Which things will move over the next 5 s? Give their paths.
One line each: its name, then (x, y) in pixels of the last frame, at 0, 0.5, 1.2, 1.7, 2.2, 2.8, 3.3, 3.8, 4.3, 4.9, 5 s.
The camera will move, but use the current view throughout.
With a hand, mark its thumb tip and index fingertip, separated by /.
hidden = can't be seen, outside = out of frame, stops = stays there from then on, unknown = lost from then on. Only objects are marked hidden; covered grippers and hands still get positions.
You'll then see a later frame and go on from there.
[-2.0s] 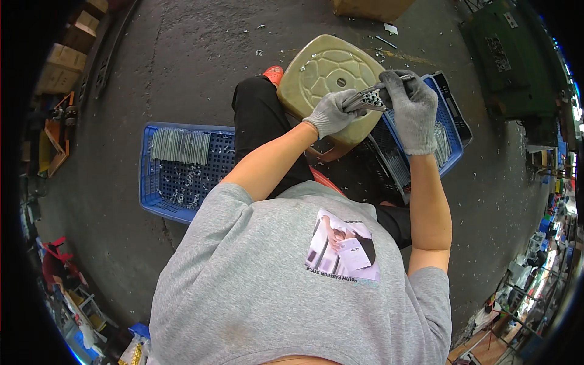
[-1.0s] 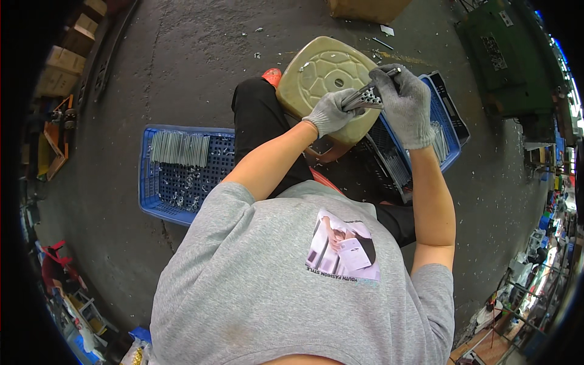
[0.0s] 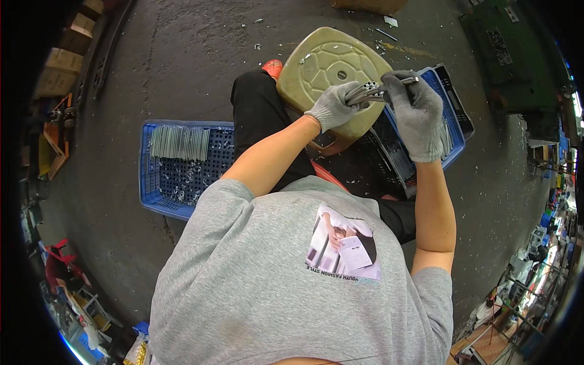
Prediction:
bundle of metal tubes: (364, 93) (364, 93) (361, 92) (371, 85) (453, 140) (414, 140) hidden hidden hidden hidden hidden
pointed steel rod tool: (398, 84) (404, 77) (359, 76) (335, 77) hidden hidden hidden (364, 95) (368, 103) (373, 101) (374, 102)
single metal tube: hidden hidden hidden hidden (370, 96) (372, 100) (377, 101) (383, 105) (388, 155) hidden hidden
left hand: (358, 105)/(362, 92) (358, 105)/(362, 89) (354, 112)/(358, 101) (341, 85)/(343, 85) (360, 98)/(370, 91) (366, 102)/(370, 96) (365, 102)/(369, 95) (364, 99)/(369, 92) (374, 102)/(372, 98) stops
right hand: (389, 84)/(387, 80) (393, 90)/(400, 71) (360, 98)/(358, 81) (365, 85)/(368, 77) (447, 139)/(449, 134) (408, 152)/(408, 151) (406, 135)/(409, 133) (397, 107)/(392, 110) (399, 156)/(397, 152) (387, 127)/(387, 128) (389, 109)/(388, 106)

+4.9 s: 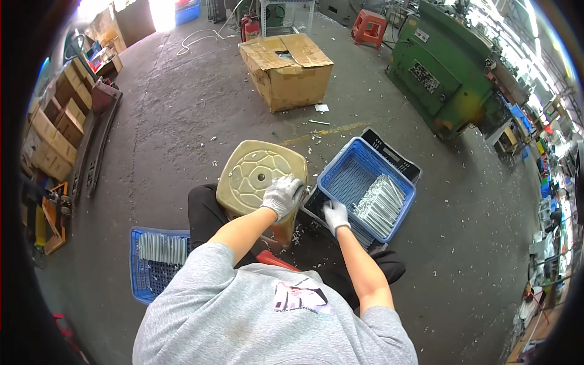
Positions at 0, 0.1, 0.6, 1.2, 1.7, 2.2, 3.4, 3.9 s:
pointed steel rod tool: (297, 191) (299, 191) hidden hidden hidden (250, 196) (274, 188) (249, 204)
left hand: (302, 190)/(299, 186) (301, 190)/(298, 186) (297, 214)/(304, 208) (296, 221)/(302, 222) (240, 215)/(243, 209) (185, 265)/(171, 258) (227, 258)/(216, 258) (189, 265)/(179, 264)
right hand: (326, 208)/(327, 208) (311, 192)/(311, 190) (154, 251)/(161, 252) (181, 223)/(188, 211) (237, 185)/(240, 181) (250, 199)/(251, 193) (273, 189)/(268, 181) (254, 203)/(249, 196)

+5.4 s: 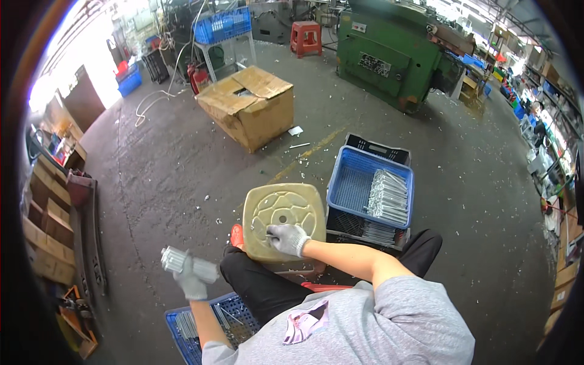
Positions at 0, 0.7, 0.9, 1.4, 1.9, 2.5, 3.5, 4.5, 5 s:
pointed steel rod tool: (272, 235) (291, 217) (297, 212) (311, 198) (320, 220) (326, 204) (315, 209) stops
bundle of metal tubes: (190, 265) (269, 221) (264, 219) (291, 227) (292, 228) (298, 225) (302, 228) stops
left hand: (189, 259)/(186, 254) (296, 233)/(288, 220) (293, 236)/(284, 223) (304, 233)/(302, 226) (304, 233)/(302, 224) (309, 231)/(303, 222) (310, 234)/(306, 225) stops
right hand: (272, 235)/(273, 233) (269, 217)/(270, 215) (266, 221)/(267, 219) (306, 199)/(302, 201) (317, 219)/(316, 217) (329, 195)/(322, 201) (314, 209)/(313, 208) stops

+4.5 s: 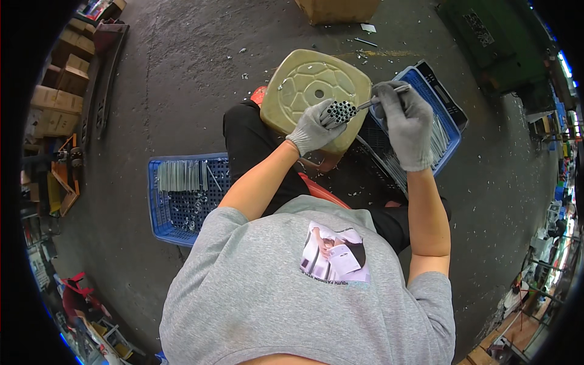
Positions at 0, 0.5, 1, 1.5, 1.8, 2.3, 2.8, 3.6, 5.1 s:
pointed steel rod tool: (381, 98) (374, 99) (378, 92) (365, 97) (401, 82) (364, 105) (358, 106) (362, 110) (382, 93)
right hand: (378, 94)/(372, 91) (371, 97)/(365, 94) (378, 91)/(372, 89) (363, 94)/(359, 92) (375, 92)/(372, 83) (353, 126)/(349, 101) (348, 127)/(347, 102) (358, 121)/(352, 105) (406, 91)/(401, 77)

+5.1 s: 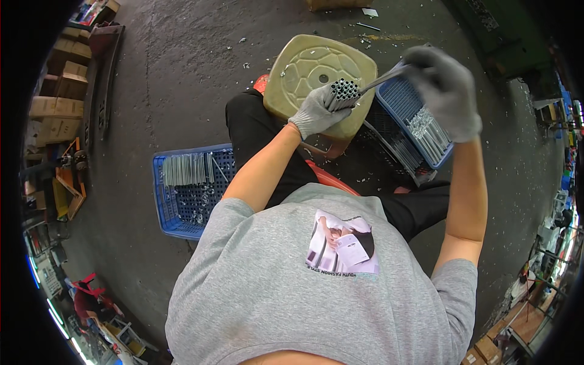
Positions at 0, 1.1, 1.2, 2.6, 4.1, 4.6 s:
pointed steel rod tool: (388, 76) hidden hidden (375, 80) (357, 93) (409, 83)
bundle of metal tubes: (343, 93) (330, 90) (332, 91) (335, 90) (327, 90) (307, 86)
single metal tube: hidden hidden hidden hidden (347, 90) (394, 91)
left hand: (348, 112)/(350, 98) (342, 107)/(341, 94) (342, 107)/(341, 94) (346, 107)/(344, 94) (340, 109)/(340, 96) (328, 104)/(333, 96)
right hand: (412, 73)/(407, 59) (348, 110)/(347, 100) (347, 109)/(346, 100) (382, 70)/(377, 71) (347, 102)/(345, 85) (404, 88)/(408, 74)

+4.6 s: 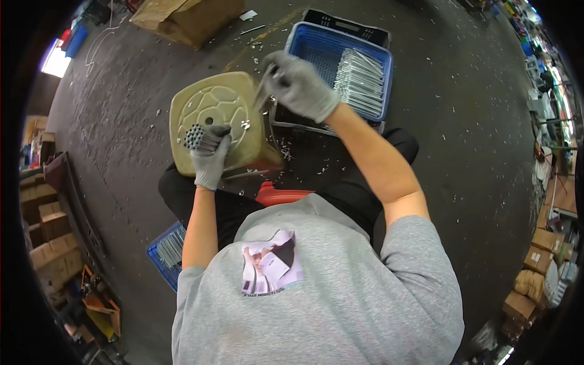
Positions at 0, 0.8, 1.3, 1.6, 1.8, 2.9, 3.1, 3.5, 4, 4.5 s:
pointed steel rod tool: (272, 75) hidden hidden (222, 100) (219, 105) (212, 110) (210, 111) (215, 100) (202, 115) (212, 100)
bundle of metal tubes: (200, 139) (195, 162) (216, 140) (222, 128) (224, 125) (225, 126) (230, 123) stops
left hand: (227, 140)/(226, 131) (225, 157)/(220, 149) (234, 144)/(232, 136) (237, 139)/(233, 129) (239, 137)/(233, 127) stops
right hand: (271, 82)/(263, 68) (357, 94)/(357, 94) (298, 66)/(292, 68) (220, 88)/(217, 95) (216, 96)/(214, 103) unknown

